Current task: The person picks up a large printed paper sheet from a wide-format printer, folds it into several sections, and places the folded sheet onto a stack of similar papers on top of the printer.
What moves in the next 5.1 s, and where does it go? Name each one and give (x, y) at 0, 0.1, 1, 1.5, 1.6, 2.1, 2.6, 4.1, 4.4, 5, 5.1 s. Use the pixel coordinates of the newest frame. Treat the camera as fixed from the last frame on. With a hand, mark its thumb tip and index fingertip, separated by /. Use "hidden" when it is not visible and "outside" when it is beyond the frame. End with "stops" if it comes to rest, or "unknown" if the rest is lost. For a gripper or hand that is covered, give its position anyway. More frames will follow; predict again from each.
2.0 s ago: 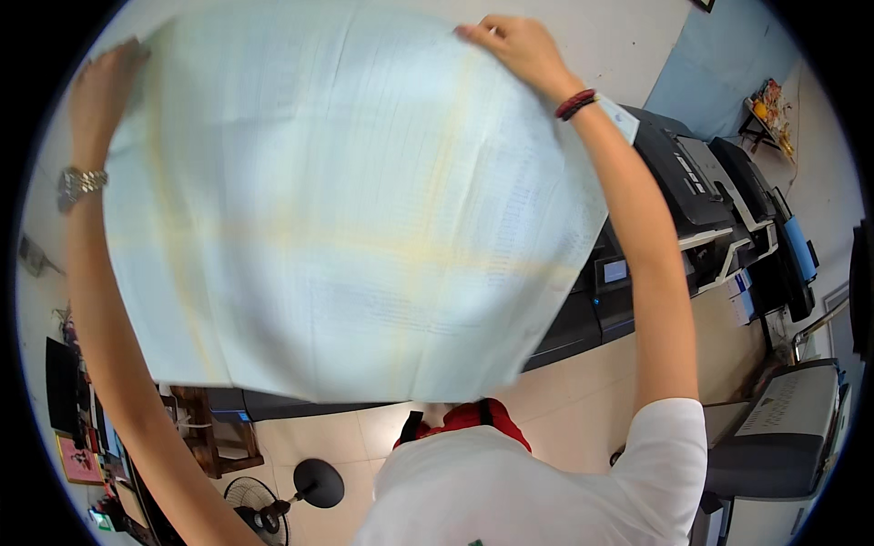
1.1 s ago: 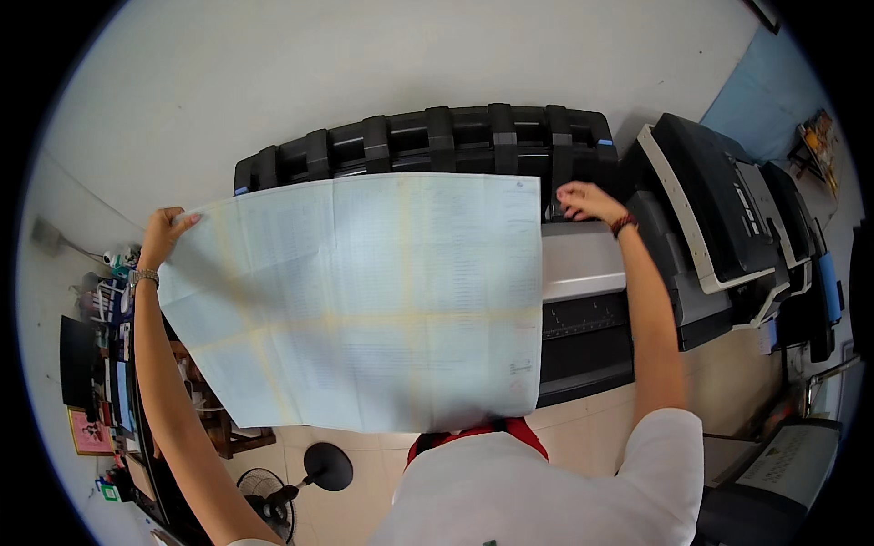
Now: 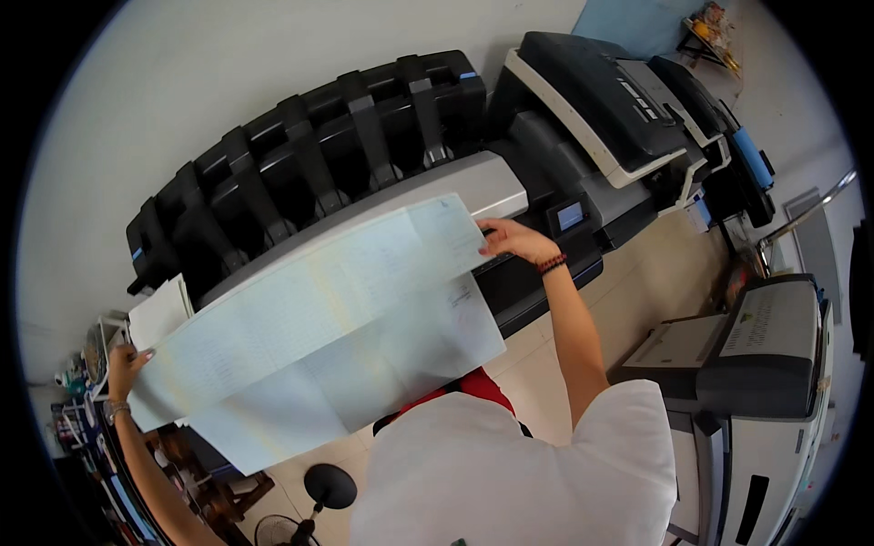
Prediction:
large pale blue printed paper sheet: (325, 328) (325, 342) (360, 374) (343, 390) (348, 392) (367, 394) (371, 377) (355, 369) (330, 408) (324, 455) (322, 453)
left hand: (148, 354)/(128, 365) (163, 358)/(147, 369) (219, 406)/(180, 405) (259, 428)/(250, 424) (264, 430)/(255, 425) (295, 429)/(286, 422) (310, 424)/(293, 416) (301, 409)/(311, 390) (282, 431)/(304, 396) (320, 484)/(320, 454) (318, 472)/(315, 447)
right hand: (486, 250)/(471, 229) (483, 270)/(471, 251) (489, 273)/(478, 259) (410, 312)/(410, 287) (404, 321)/(415, 289) (420, 305)/(412, 302) (384, 308)/(375, 312) (332, 350)/(326, 356) (299, 396)/(294, 402) (318, 447)/(297, 424) (320, 444)/(298, 425)

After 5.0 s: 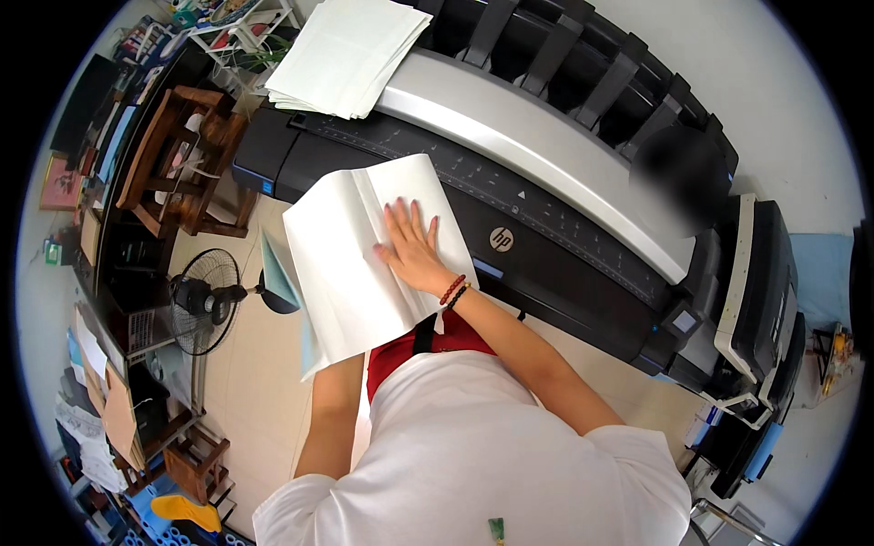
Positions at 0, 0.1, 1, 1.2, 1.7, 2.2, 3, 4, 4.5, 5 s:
large pale blue printed paper sheet: (371, 259) (369, 256) (395, 217) (427, 227) (398, 193) (414, 246) (392, 240) (360, 44) (374, 37) (376, 41)
left hand: (343, 278)/(364, 255) (350, 267)/(364, 245) (435, 227)/(435, 199) (425, 235)/(435, 209) (392, 237)/(408, 215) (379, 202)/(388, 180) (356, 235)/(341, 224) (366, 123)/(355, 76) (343, 119)/(346, 67) (289, 64)/(271, 43)
right hand: (377, 249)/(379, 212) (378, 248)/(378, 213) (485, 159)/(496, 137) (465, 158)/(474, 157) (467, 126)/(449, 90) (493, 168)/(489, 148) (416, 236)/(433, 200) (436, 177)/(429, 175) (529, 259)/(522, 251) (424, 135)/(426, 131)

